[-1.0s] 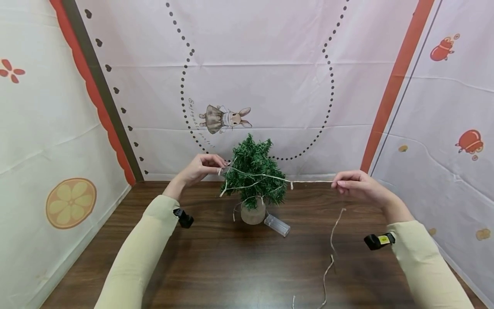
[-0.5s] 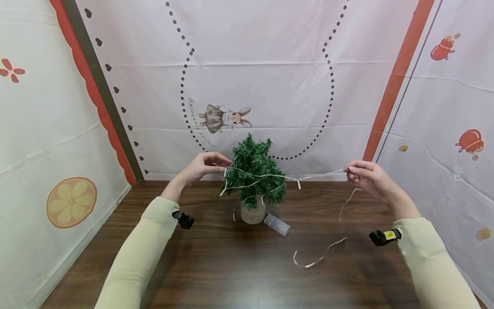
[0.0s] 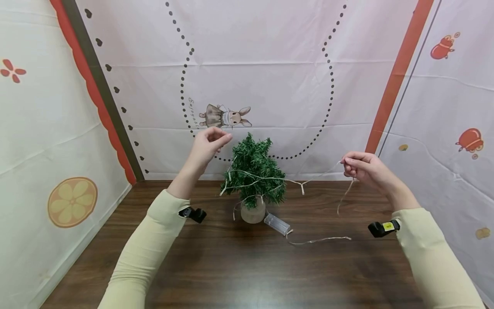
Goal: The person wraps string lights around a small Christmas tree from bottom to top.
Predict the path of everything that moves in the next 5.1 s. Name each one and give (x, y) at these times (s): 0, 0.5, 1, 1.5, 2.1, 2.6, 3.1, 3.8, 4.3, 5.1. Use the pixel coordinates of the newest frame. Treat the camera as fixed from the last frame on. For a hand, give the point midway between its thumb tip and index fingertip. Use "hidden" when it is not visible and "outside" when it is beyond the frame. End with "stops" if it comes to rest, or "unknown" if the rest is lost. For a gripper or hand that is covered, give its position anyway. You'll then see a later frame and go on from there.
white string lights with battery box: (293, 181) (294, 182) (295, 182) (301, 183) (296, 158) (287, 152) (286, 149) (287, 160) (278, 154) (276, 155)
left hand: (228, 137) (274, 135) (314, 158) (330, 163) (295, 130) (276, 122) (272, 120) (283, 132) (271, 125) (266, 124)
right hand: (344, 162) (340, 159) (339, 157) (340, 158) (369, 164) (400, 171) (419, 166) (430, 149) (398, 140) (379, 132)

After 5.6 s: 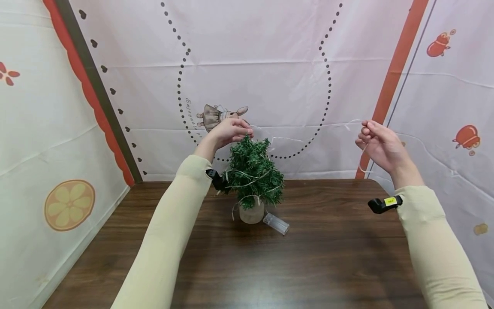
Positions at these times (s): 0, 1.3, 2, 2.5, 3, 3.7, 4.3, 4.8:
white string lights with battery box: (270, 151) (253, 176) (252, 176) (252, 176) (264, 178) (265, 166) stops
left hand: (249, 131) (227, 126) (224, 128) (212, 133) (213, 156) (224, 157) (255, 131) (298, 146)
right hand: (365, 125) (354, 122) (353, 124) (339, 134) (331, 155) (346, 149) (339, 137) (332, 135)

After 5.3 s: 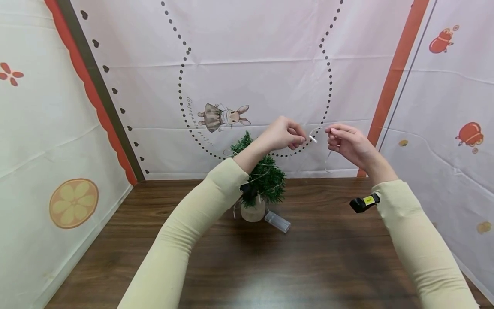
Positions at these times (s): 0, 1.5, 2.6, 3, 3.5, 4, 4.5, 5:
white string lights with battery box: (266, 166) (260, 163) (259, 164) (258, 164) stops
left hand: (303, 141) (258, 121) (243, 129) (237, 131) (235, 141) (237, 147) (237, 147) (226, 136)
right hand: (327, 131) (312, 132) (285, 133) (278, 139) (281, 149) (290, 153) (291, 156) (285, 152)

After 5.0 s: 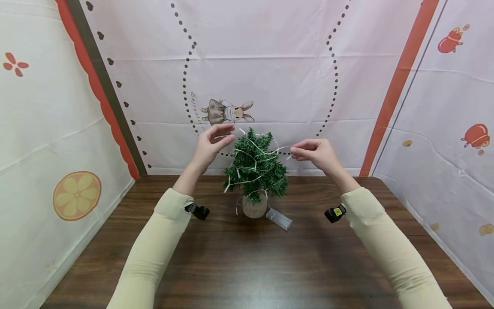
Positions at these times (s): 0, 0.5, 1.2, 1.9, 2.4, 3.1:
left hand: (230, 132) (232, 145) stops
right hand: (289, 150) (283, 147) (278, 141) (270, 150) stops

